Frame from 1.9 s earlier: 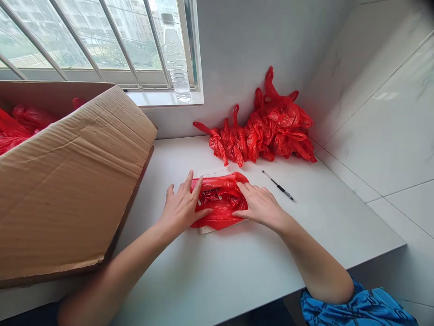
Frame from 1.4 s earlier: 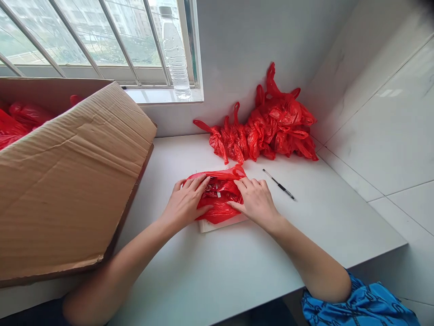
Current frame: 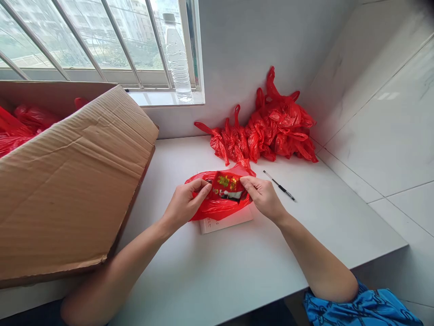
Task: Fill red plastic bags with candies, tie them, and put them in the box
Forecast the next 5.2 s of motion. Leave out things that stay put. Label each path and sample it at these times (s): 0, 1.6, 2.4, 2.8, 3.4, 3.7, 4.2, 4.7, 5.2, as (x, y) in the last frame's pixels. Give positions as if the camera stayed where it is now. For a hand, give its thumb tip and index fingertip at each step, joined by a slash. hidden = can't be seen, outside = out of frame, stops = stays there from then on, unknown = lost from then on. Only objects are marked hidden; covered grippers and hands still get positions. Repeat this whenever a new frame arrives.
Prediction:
red plastic bag of candies: (220, 196) (224, 199) (221, 199) (225, 197) (220, 195) (217, 196) (222, 194) (212, 201) (220, 205)
red and white candy packet: hidden (226, 195) (235, 183) (224, 196) (223, 201) (222, 202) (221, 195) hidden hidden
left hand: (211, 186)/(210, 194) (218, 192)/(221, 182) (205, 189)/(205, 187) (201, 196)/(194, 180) (170, 182)/(176, 166) (171, 190)/(174, 166) (173, 207)/(190, 197) unknown
right hand: (245, 179)/(238, 188) (235, 184)/(234, 195) (244, 178)/(243, 186) (264, 167)/(261, 165) (264, 157)/(265, 158) (260, 163)/(261, 162) (269, 162)/(270, 163) (264, 140)/(259, 122) (228, 151)/(215, 149)

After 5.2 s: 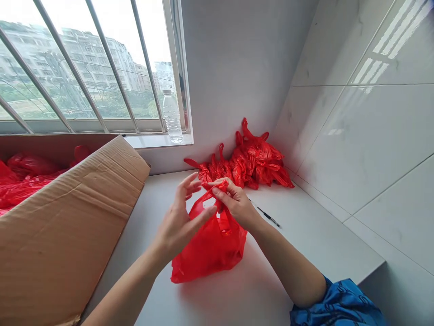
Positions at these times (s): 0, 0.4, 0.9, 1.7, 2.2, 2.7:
red plastic bag of candies: (210, 240) (212, 237) (209, 237) (207, 215) (210, 223) (208, 223)
left hand: (212, 206)/(201, 178) (206, 203)/(212, 193) (204, 194)/(213, 199) (187, 196)/(182, 191) (207, 216)/(207, 202) (206, 218)/(205, 205)
right hand: (214, 189)/(204, 187) (224, 188)/(219, 186) (217, 204)/(218, 204) (240, 203)/(235, 191) (207, 223)/(208, 198) (206, 223)/(207, 203)

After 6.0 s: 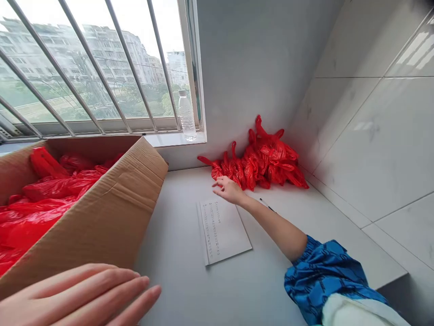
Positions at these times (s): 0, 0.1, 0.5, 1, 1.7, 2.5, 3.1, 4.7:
red plastic bag of candies: (217, 170) (217, 169) (210, 181) (218, 205) (221, 209) (214, 219) (223, 213) (221, 218)
right hand: (215, 193)/(213, 189) (213, 183)/(213, 177) (213, 175)/(215, 173) (217, 210)/(223, 207) (228, 208)/(229, 200) (226, 215)/(230, 222) (235, 214)/(232, 210) (223, 208)/(219, 210)

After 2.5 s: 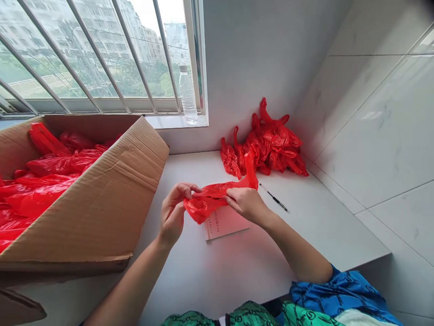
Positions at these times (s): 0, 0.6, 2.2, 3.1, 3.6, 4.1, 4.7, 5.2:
red plastic bag of candies: (214, 198) (223, 194) (220, 198) (223, 197) (223, 200) (223, 200) (220, 201) (220, 201)
dark red patterned candy packet: hidden hidden (223, 190) (217, 196) (219, 189) (208, 185) (217, 195) (226, 207)
left hand: (188, 199)/(189, 201) (219, 200)/(213, 207) (211, 198)/(210, 197) (210, 197)/(210, 201) (214, 195)/(211, 185) (215, 193)/(213, 182) (211, 193)/(213, 195) (209, 201)/(206, 194)
right hand: (225, 196)/(229, 202) (234, 196)/(230, 192) (222, 189)/(218, 191) (222, 186)/(222, 189) (223, 182)/(225, 186) (218, 184)/(216, 191) (222, 202)/(220, 204) (222, 197)/(220, 189)

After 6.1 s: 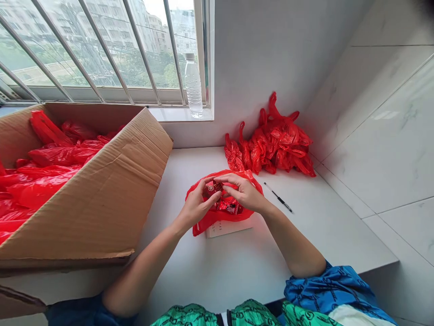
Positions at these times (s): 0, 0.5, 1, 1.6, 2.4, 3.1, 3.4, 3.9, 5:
red plastic bag of candies: (224, 200) (226, 199) (227, 199) (227, 199) (258, 209) (248, 212) (243, 214) (235, 215) (230, 214)
dark red and gold candy packet: (212, 188) (223, 194) hidden hidden hidden hidden hidden hidden hidden
left hand: (221, 193)/(218, 179) (220, 192)/(221, 191) (212, 190)/(214, 184) (200, 229)/(191, 236) (182, 148)/(178, 137) (239, 186)/(230, 160) (225, 175)/(230, 165) (208, 170)/(207, 164) (225, 218)/(223, 190)
right hand: (224, 185)/(214, 181) (222, 186)/(223, 189) (228, 185)/(233, 192) (262, 190)/(267, 193) (321, 139)/(309, 146) (247, 163)/(232, 162) (239, 184)/(236, 180) (256, 214)/(261, 220) (237, 221)/(236, 189)

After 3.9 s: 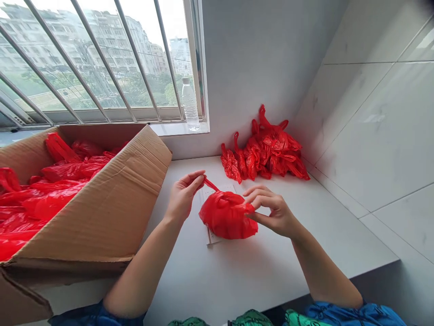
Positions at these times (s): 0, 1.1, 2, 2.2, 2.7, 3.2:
left hand: (204, 177)/(203, 172) (222, 223)/(220, 196) (228, 211)/(227, 196) (227, 212)/(228, 198) (227, 212)/(227, 199) (225, 212)/(226, 203)
right hand: (248, 215)/(252, 220) (235, 225)/(232, 194) (226, 212)/(226, 194) (226, 212)/(225, 196) unknown

